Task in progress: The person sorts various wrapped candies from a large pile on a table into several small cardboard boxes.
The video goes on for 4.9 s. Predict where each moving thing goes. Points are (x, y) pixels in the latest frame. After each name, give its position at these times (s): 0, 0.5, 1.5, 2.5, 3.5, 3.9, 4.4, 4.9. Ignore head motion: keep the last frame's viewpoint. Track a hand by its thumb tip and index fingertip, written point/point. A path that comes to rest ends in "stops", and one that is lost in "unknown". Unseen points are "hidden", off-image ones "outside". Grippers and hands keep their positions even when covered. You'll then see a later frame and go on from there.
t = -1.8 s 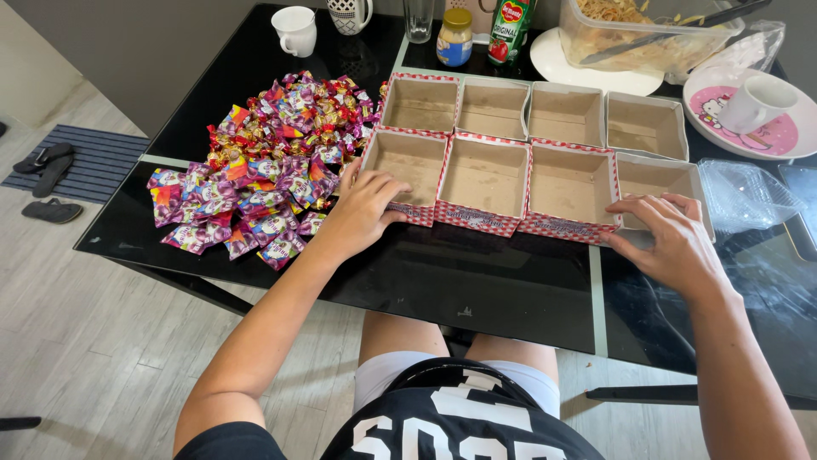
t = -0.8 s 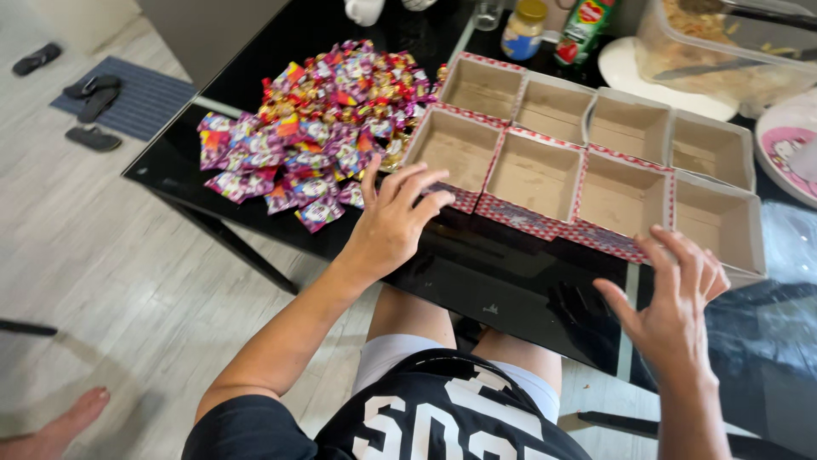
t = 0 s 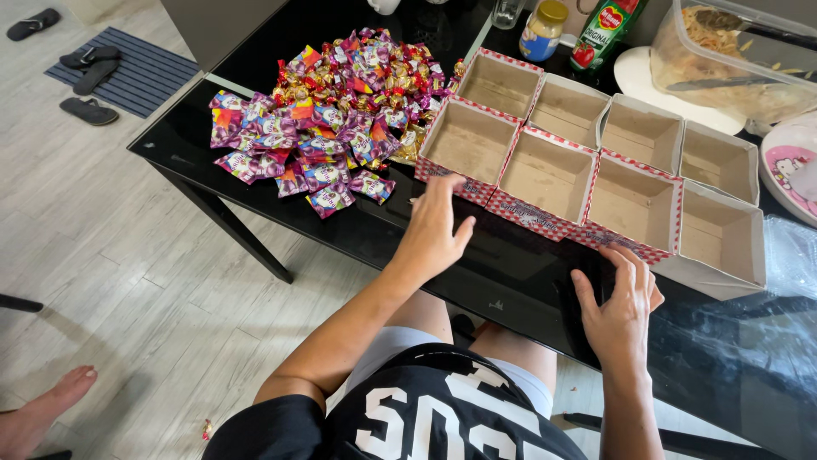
purple candy packet: (329, 199) (329, 199) (308, 200) (458, 166) (451, 161) stops
purple and orange candy packet: (373, 187) (373, 187) (363, 190) hidden (544, 205) stops
purple candy packet: hidden hidden hidden hidden (377, 141) (390, 124) (516, 79) (493, 107)
left hand: (470, 219)/(457, 177) (495, 232)/(503, 211) (347, 222)/(337, 200) (460, 165)/(471, 141) (356, 167)/(378, 140) (387, 124)/(398, 107) (510, 90)/(512, 72) (450, 93)/(459, 46)
right hand: (575, 275)/(603, 249) (588, 273)/(623, 252) (369, 233)/(358, 193) (395, 231)/(385, 206) (596, 165)/(594, 130) (588, 163)/(594, 130) (590, 168)/(597, 138) (591, 169)/(601, 133)

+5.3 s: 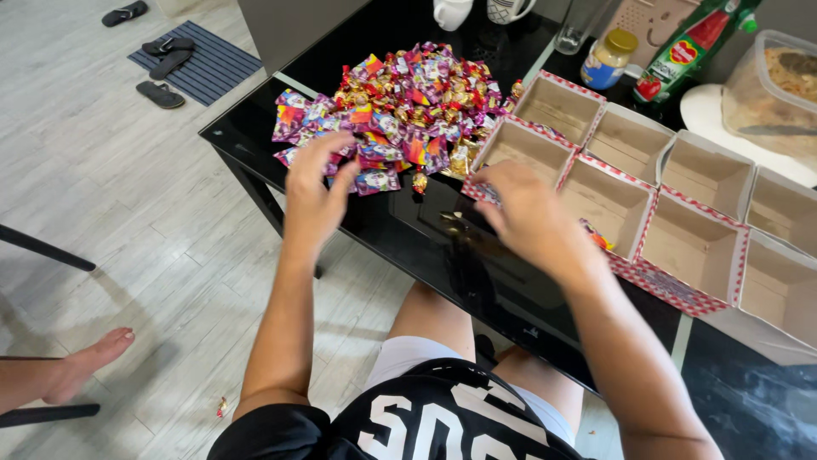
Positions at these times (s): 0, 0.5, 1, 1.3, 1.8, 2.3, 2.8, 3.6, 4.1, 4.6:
gold candy packet: (461, 157) (463, 138) (486, 138) (507, 137) (796, 302) (765, 306) stops
gold candy with red twisted ends: (419, 183) (421, 184) (426, 180) (422, 184) (479, 201) (627, 252) (668, 144) (633, 146) stops
purple candy packet: hidden hidden hidden (446, 158) (446, 158) (446, 158) (446, 158) (446, 147) (445, 141) (519, 133)
left hand: (356, 166)/(349, 139) (424, 203)/(417, 162) (425, 193)/(424, 183) (427, 192)/(426, 183) (486, 208)/(481, 166) (621, 271)/(646, 217) (515, 225)/(520, 193) (403, 178)/(400, 158) (413, 176)/(413, 163) (422, 167)/(426, 152)
right hand: (480, 204)/(483, 175) (458, 164)/(459, 137) (447, 162)/(450, 134) (513, 166)/(516, 124) (776, 308)/outside (618, 257)/(630, 234) (668, 146)/(665, 135) (427, 174)/(421, 145) (430, 175)/(436, 148) (505, 173)/(502, 146)

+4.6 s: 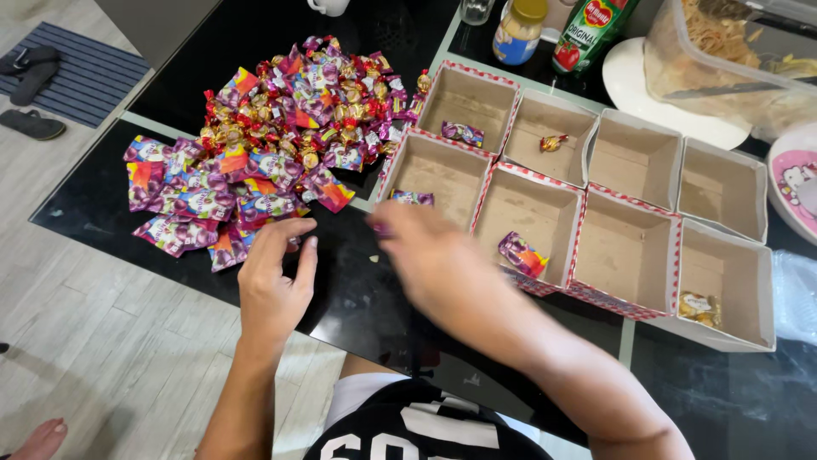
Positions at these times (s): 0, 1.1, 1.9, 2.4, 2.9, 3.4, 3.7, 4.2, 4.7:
purple candy packet: (380, 227) (522, 140) (438, 205) stops
gold candy with red twisted ends: hidden hidden hidden (359, 96) (390, 64) (606, 167) (590, 188) stops
left hand: (308, 236)/(306, 220) (509, 142)/(498, 127) (327, 138)/(336, 90) (351, 110)/(362, 104) (382, 78)/(383, 50) (603, 146)/(616, 133) (505, 132)/(527, 102) (244, 207)/(228, 181) (280, 233)/(261, 206)
right hand: (393, 244)/(383, 215) (645, 151)/(654, 130) (635, 149)/(648, 125) (656, 146)/(670, 120) (666, 147)/(680, 124) (676, 148)/(688, 131) (642, 154)/(653, 133) (332, 240)/(320, 217) (313, 172)/(300, 150)

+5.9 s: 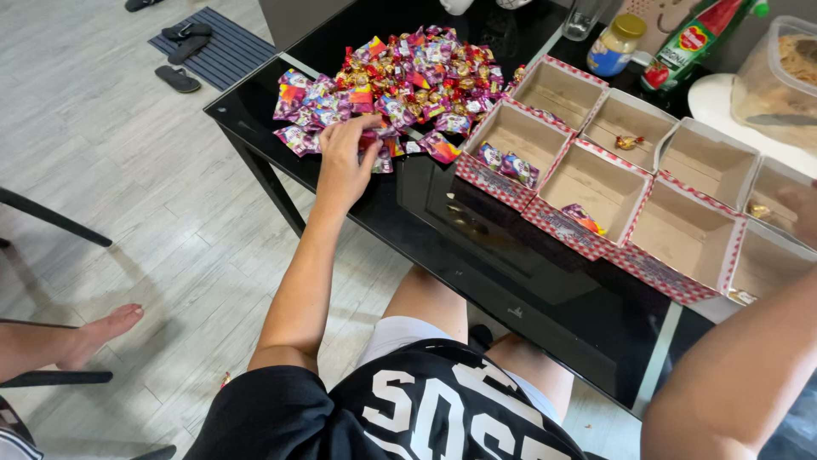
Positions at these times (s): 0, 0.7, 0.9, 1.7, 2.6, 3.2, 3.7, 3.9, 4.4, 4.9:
purple candy packet: (374, 133) (518, 147) (510, 155) stops
purple candy packet: (364, 162) (364, 162) (364, 162) (358, 164) (526, 164) (600, 180) stops
purple candy packet: hidden hidden hidden hidden (334, 158) (432, 185) (742, 170) outside (746, 224) (707, 221)
left hand: (379, 143)/(376, 121) (513, 157)/(522, 135) (483, 153)/(496, 103) (327, 182)/(316, 161) (350, 168)/(354, 154) (460, 184)/(460, 168) (752, 192)/(795, 145) (746, 186)/(773, 171) (653, 263)/(657, 259) (583, 142)/(616, 121)
right hand: (786, 201)/(810, 196) (685, 149)/(707, 126) (686, 148)/(710, 126) (362, 218)/(356, 173) (532, 179)/(544, 157) (476, 197)/(476, 141) (759, 167)/(781, 124) outside (769, 221)/(784, 206) (798, 210)/(796, 178)

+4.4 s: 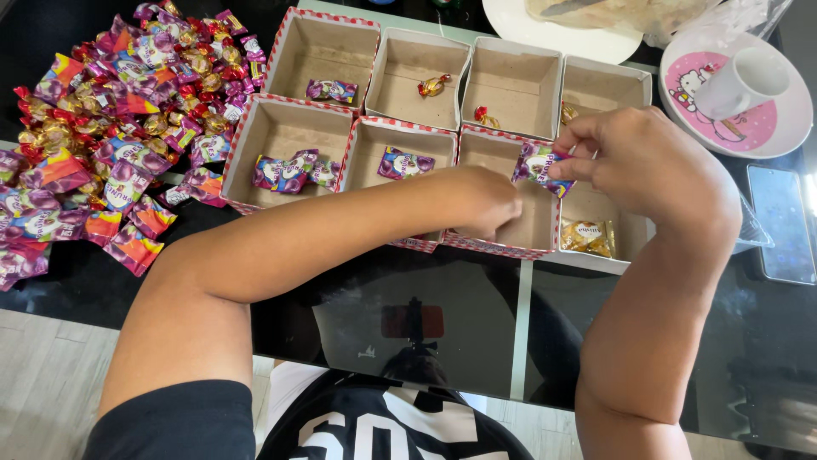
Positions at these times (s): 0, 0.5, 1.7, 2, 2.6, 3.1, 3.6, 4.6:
purple candy packet: (544, 167) (506, 170) stops
purple and orange candy packet: (151, 216) hidden (184, 209) (240, 212) (384, 221) (552, 231) (624, 125) (538, 182)
purple and orange candy packet: (133, 249) hidden (161, 271) (178, 246) (201, 222) (127, 195) (196, 151) (300, 84)
left hand: (484, 230)/(489, 220) (300, 187)/(318, 153) (151, 292)/(136, 279) (150, 275)/(149, 261) (200, 244)/(183, 210) (130, 189)/(102, 171) (341, 59)/(351, 40) (41, 274)/(10, 251)
right hand: (552, 170)/(563, 145) (573, 148)/(564, 113) (186, 253)/(177, 244) (226, 292)/(206, 278) (391, 355)/(381, 340) (521, 271)/(511, 239) (593, 146)/(600, 107) (521, 174)/(517, 142)

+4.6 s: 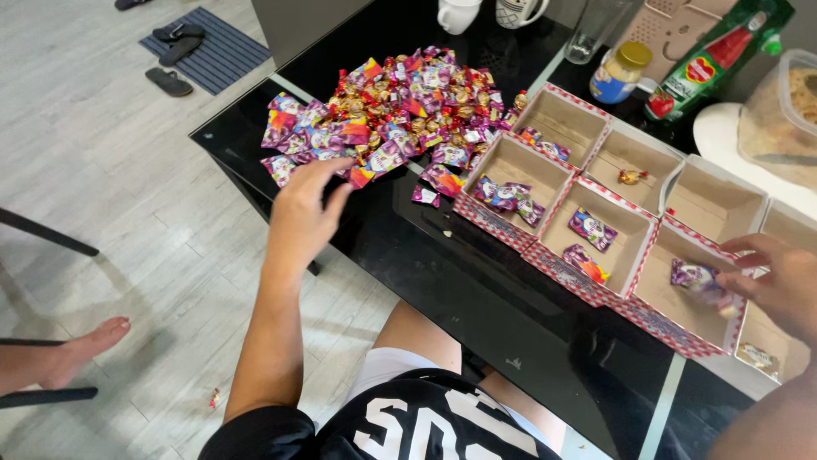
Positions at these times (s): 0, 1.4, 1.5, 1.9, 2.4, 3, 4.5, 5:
gold candy with red twisted ends: (686, 209) (686, 209) (686, 209) (686, 209) (686, 209) (686, 209) (728, 214) (693, 181)
purple and orange candy packet: (719, 298) (674, 308) stops
small purple candy with white label: (426, 195) (426, 195) (424, 195) (415, 191) (557, 220) outside (780, 238) (753, 237)
left hand: (349, 186)/(347, 163) (513, 191)/(547, 182) (501, 183)/(525, 165) (365, 191)/(367, 163) (387, 195)/(389, 176) (531, 218)/(544, 208) (704, 194)/(722, 192) (673, 162)/(691, 154)
right hand: (713, 282)/(717, 252) (406, 338)/(402, 330) (405, 336)/(400, 327) (422, 226)/(413, 190) (422, 239)/(422, 225) outside outside (806, 243)/(797, 231)

